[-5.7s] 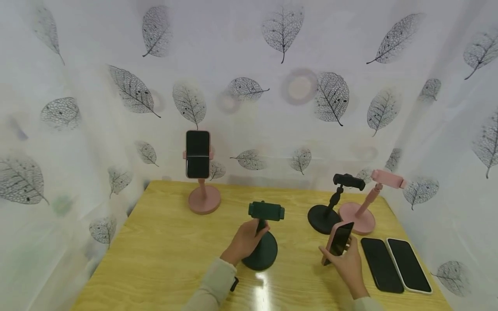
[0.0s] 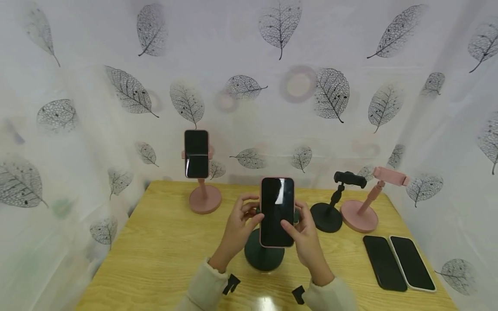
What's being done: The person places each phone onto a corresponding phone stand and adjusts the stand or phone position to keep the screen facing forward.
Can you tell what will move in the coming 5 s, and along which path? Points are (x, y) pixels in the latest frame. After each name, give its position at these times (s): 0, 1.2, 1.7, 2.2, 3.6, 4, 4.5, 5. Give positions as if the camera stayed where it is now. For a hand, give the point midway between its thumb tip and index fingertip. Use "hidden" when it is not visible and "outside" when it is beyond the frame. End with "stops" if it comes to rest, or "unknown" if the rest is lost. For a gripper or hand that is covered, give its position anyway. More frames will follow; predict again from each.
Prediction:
dark green phone stand: (263, 251) (267, 252) (253, 236) (243, 207) (240, 195) stops
phone in pink case: (277, 213) (275, 213) (257, 198) (244, 173) (241, 162) stops
black phone stand: (335, 200) (335, 200) (335, 200) (335, 201) (309, 225) (290, 235) (288, 237) (279, 243)
left hand: (260, 206) (270, 227) (250, 215) (241, 186) (277, 222) (296, 225) (295, 229) (286, 235)
right hand: (284, 211) (309, 219) (352, 213) (343, 188) (309, 215) (292, 228) (309, 219) (280, 225)

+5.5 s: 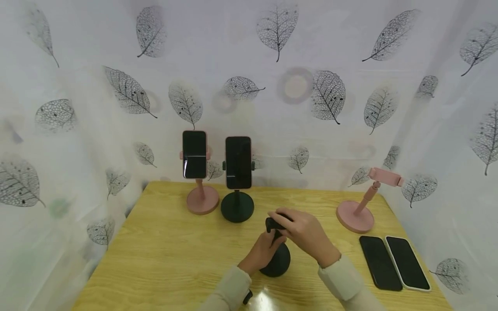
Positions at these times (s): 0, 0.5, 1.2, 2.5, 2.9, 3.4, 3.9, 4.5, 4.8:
phone in black case: (381, 263) (381, 263) (381, 263) (378, 261) (376, 261) (366, 257) (366, 258) (373, 246) (375, 243)
right hand: (273, 224) (271, 223) (271, 219) (374, 247) (367, 248) (356, 249) (365, 259) (372, 245) (375, 242)

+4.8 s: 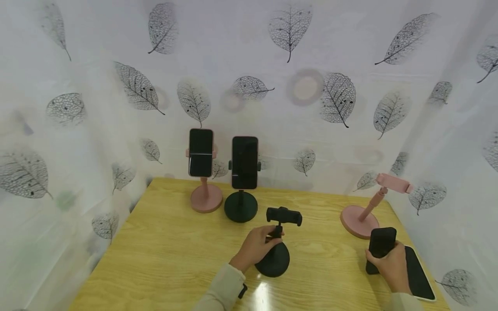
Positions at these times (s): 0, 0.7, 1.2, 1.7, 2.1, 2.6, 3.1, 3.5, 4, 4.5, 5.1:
black phone stand: (276, 238) (277, 238) (276, 238) (276, 238) (277, 238) (276, 238) (274, 242) (274, 249) (273, 252) stops
phone in black case: (381, 249) (383, 250) (374, 253) (353, 239) (332, 228) (301, 222) (289, 219) stops
left hand: (284, 237) (284, 237) (284, 236) (284, 237) (284, 237) (284, 236) (279, 235) (275, 238) (277, 239) (279, 237) (272, 220)
right hand: (380, 248) (383, 242) (374, 243) (350, 227) (326, 218) (294, 216) (282, 210) stops

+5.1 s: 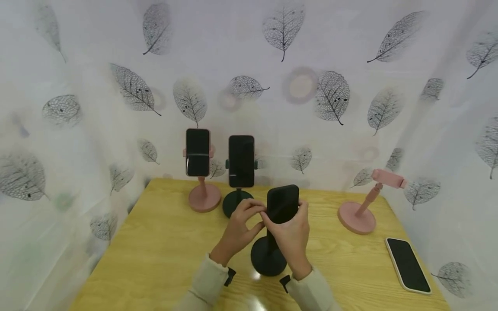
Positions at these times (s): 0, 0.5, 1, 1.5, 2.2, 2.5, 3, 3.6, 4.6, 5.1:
black phone stand: (268, 250) (269, 249) (269, 249) (270, 248) (269, 249) (270, 248) (271, 248) (271, 248) (275, 254) (278, 220)
phone in black case: (282, 215) (282, 215) (284, 214) (285, 212) (283, 212) (284, 212) (283, 212) (284, 212) (285, 216) (287, 184)
left hand: (268, 217) (268, 218) (267, 219) (266, 216) (263, 218) (266, 215) (269, 213) (269, 210) (278, 238) (281, 213)
right hand: (276, 207) (276, 207) (277, 207) (279, 206) (278, 205) (281, 206) (285, 205) (288, 208) (333, 239) (373, 257)

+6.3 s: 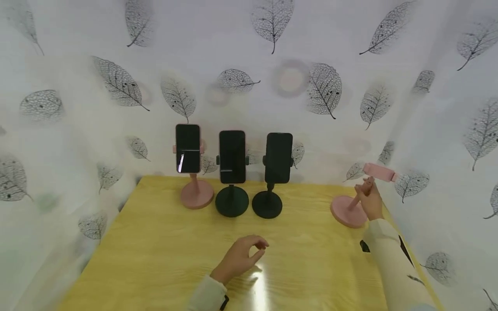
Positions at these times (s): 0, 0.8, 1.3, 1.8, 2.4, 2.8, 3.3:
pink phone stand: (360, 195) (310, 231) (280, 246) (281, 246) (276, 247) stops
left hand: (267, 249) (272, 236) (287, 235) (290, 239) (285, 238) (284, 238) (283, 246)
right hand: (364, 182) (308, 222) (279, 233) (290, 228) (272, 230) stops

